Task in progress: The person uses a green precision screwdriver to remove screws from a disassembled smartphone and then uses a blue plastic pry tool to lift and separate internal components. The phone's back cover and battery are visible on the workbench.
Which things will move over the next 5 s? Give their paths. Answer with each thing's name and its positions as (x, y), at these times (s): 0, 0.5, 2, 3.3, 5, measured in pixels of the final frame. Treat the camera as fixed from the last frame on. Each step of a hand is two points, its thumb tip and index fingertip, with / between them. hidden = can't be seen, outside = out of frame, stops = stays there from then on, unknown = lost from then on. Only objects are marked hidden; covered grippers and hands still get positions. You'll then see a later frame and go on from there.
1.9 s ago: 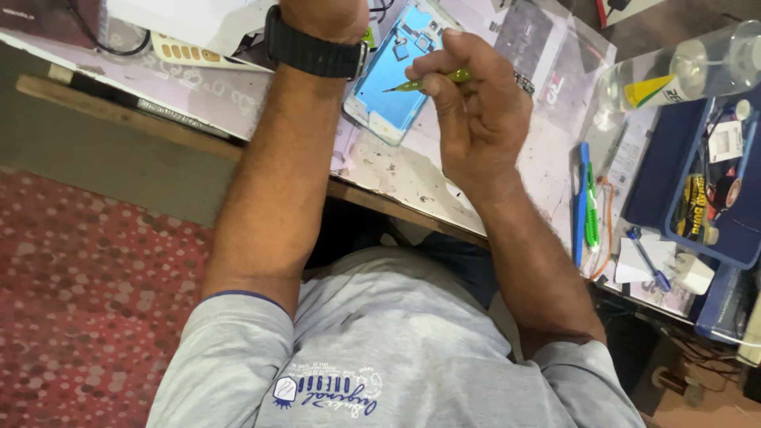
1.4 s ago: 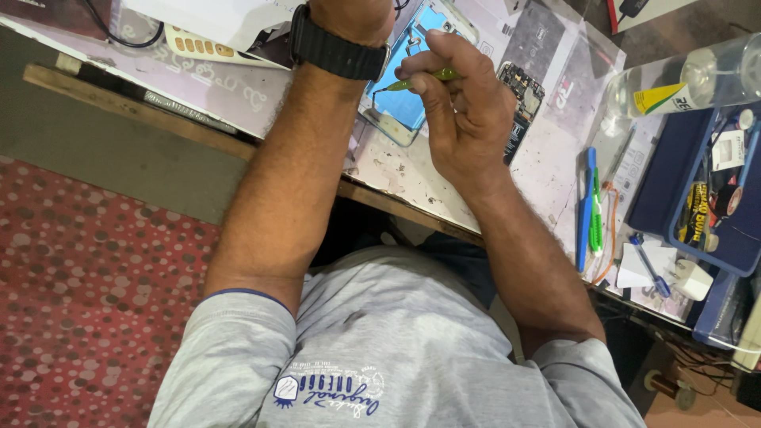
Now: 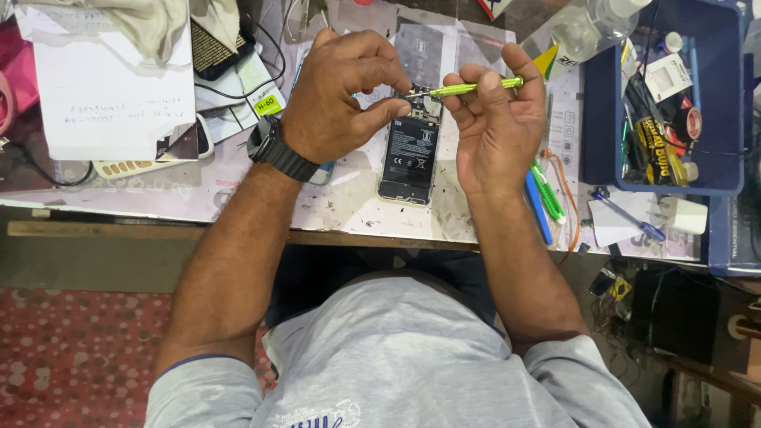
green precision screwdriver: (471, 88) (471, 88) (466, 100) (464, 101) (497, 190)
left hand: (409, 115)/(404, 93) (407, 107)/(399, 97) (398, 102)/(385, 99) (397, 102)/(388, 100) unknown
right hand: (492, 77)/(508, 50) (492, 78)/(514, 47) (478, 97)/(512, 64) (476, 96)/(508, 65) (512, 190)/(547, 168)

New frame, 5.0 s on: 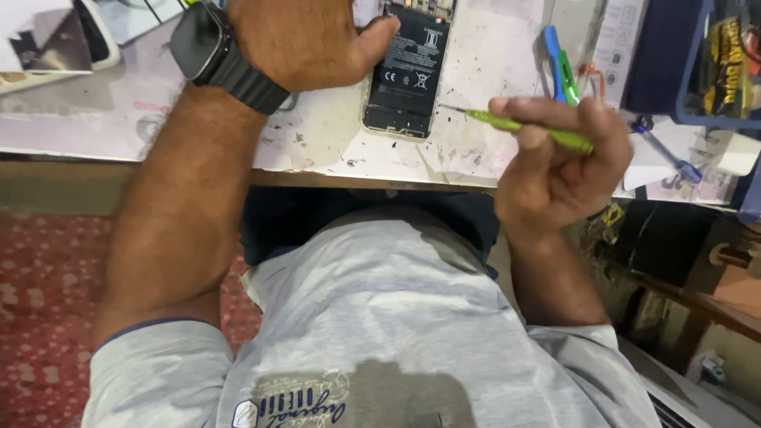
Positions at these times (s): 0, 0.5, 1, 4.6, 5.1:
green precision screwdriver: (518, 127) (498, 154) (497, 152) (477, 137) (480, 134)
right hand: (539, 127)/(599, 98) (510, 158)/(551, 142) (512, 160)/(558, 142) (468, 138)/(511, 102) (485, 133)/(504, 95)

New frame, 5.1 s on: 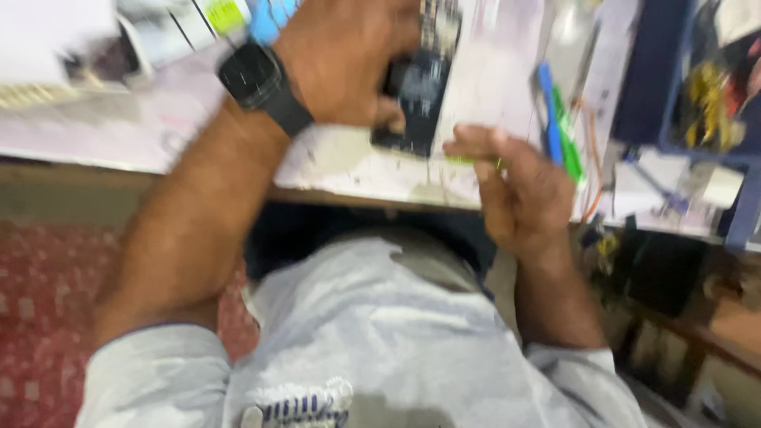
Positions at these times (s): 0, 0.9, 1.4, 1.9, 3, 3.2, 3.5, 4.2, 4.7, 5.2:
right hand: (483, 160)/(500, 127) (467, 163)/(488, 131) (462, 166)/(479, 134) (467, 156)/(482, 124) (475, 155)/(494, 122) (472, 152)/(489, 120) (471, 154)/(491, 122) (473, 153)/(494, 120) (476, 156)/(500, 117) (469, 162)/(496, 137)

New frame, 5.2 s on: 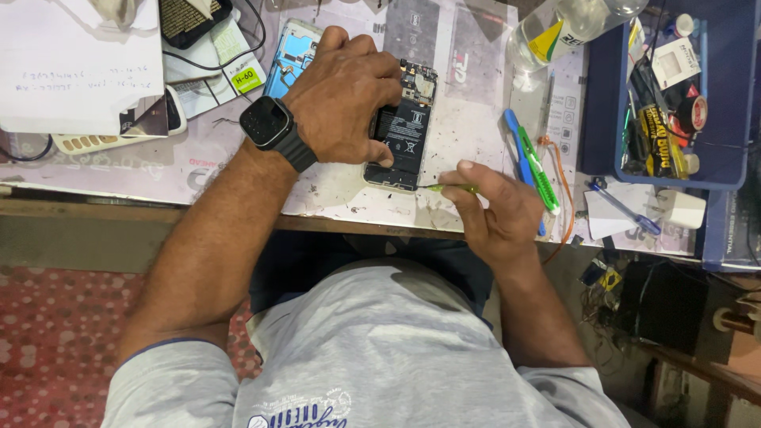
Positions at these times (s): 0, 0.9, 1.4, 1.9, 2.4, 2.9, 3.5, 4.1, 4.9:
green precision screwdriver: (449, 188) (467, 187) (471, 170) (480, 170) (485, 162) (486, 156) (481, 162) stops
small phone part with flex cable: (287, 75) (287, 75) (287, 75) (287, 75) (287, 75) (287, 75) (287, 75) (281, 73) (422, 136)
left hand: (385, 166)/(391, 105) (393, 105)/(374, 78) unknown
right hand: (447, 188)/(466, 165) (465, 199)/(477, 202) (475, 189)/(478, 186) (479, 189)/(486, 186) (488, 182)/(500, 176) (487, 177)/(499, 171) (359, 124)/(364, 102) (284, 78)/(279, 67) (434, 134)/(430, 120)

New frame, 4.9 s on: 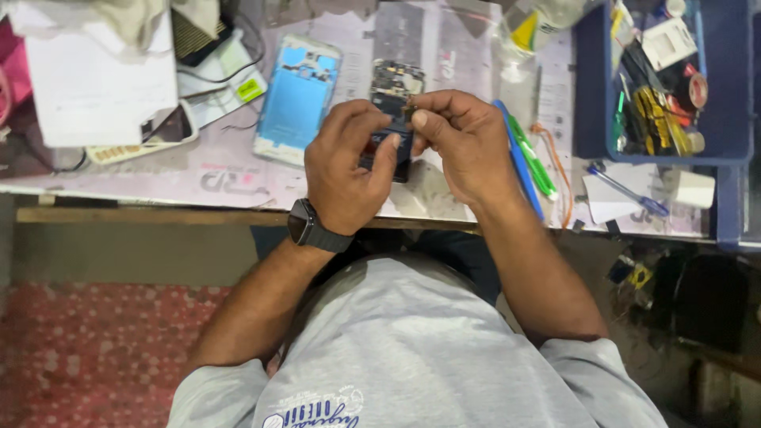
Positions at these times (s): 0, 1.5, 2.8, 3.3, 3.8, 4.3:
blue plastic toothbrush-like tool: (520, 164) (524, 165) (508, 191) (508, 182) stops
small phone part with flex cable: (404, 119) (463, 146) (466, 165) (462, 166) (459, 169) (455, 172)
left hand: (391, 138)/(385, 119) (459, 155)/(458, 149) (468, 168)/(471, 163) (459, 171)/(461, 172) (458, 176)/(459, 180) (453, 177)/(455, 179)
right hand: (417, 118)/(413, 106) (544, 159)/(551, 148) (504, 194)/(509, 178) (503, 188)/(506, 176) (504, 192)/(508, 178) (497, 191)/(501, 177)

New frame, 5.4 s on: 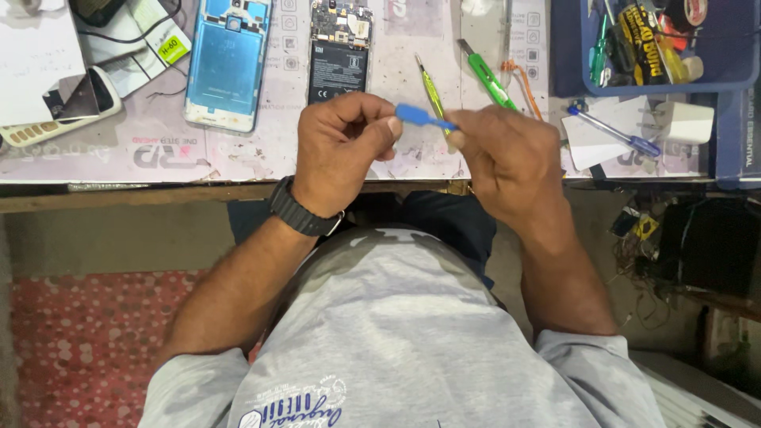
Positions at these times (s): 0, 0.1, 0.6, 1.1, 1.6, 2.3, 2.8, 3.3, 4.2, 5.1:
blue plastic toothbrush-like tool: (458, 128) (446, 136) (447, 130) (448, 139) (449, 141) (454, 132) (452, 140) (467, 130) (444, 123) (439, 116)
small phone part with flex cable: (397, 117) hidden hidden hidden hidden hidden hidden (397, 125) (387, 112) (379, 110)
left hand: (393, 121)/(399, 123) (392, 123)/(399, 122) (389, 124)/(396, 120) (388, 125)/(393, 122) (393, 128)/(401, 124) (393, 128)/(400, 124) (394, 133)/(399, 129) (390, 128)/(394, 125) (384, 119)/(386, 117) (383, 110)/(388, 108)
right hand: (444, 134)/(447, 116) (444, 138)/(445, 120) (439, 135)/(440, 115) (440, 140)/(440, 122) (442, 142)/(445, 123) (445, 135)/(448, 118) (440, 142)/(443, 125) (457, 131)/(462, 115) (438, 131)/(439, 112) (437, 122)/(438, 102)

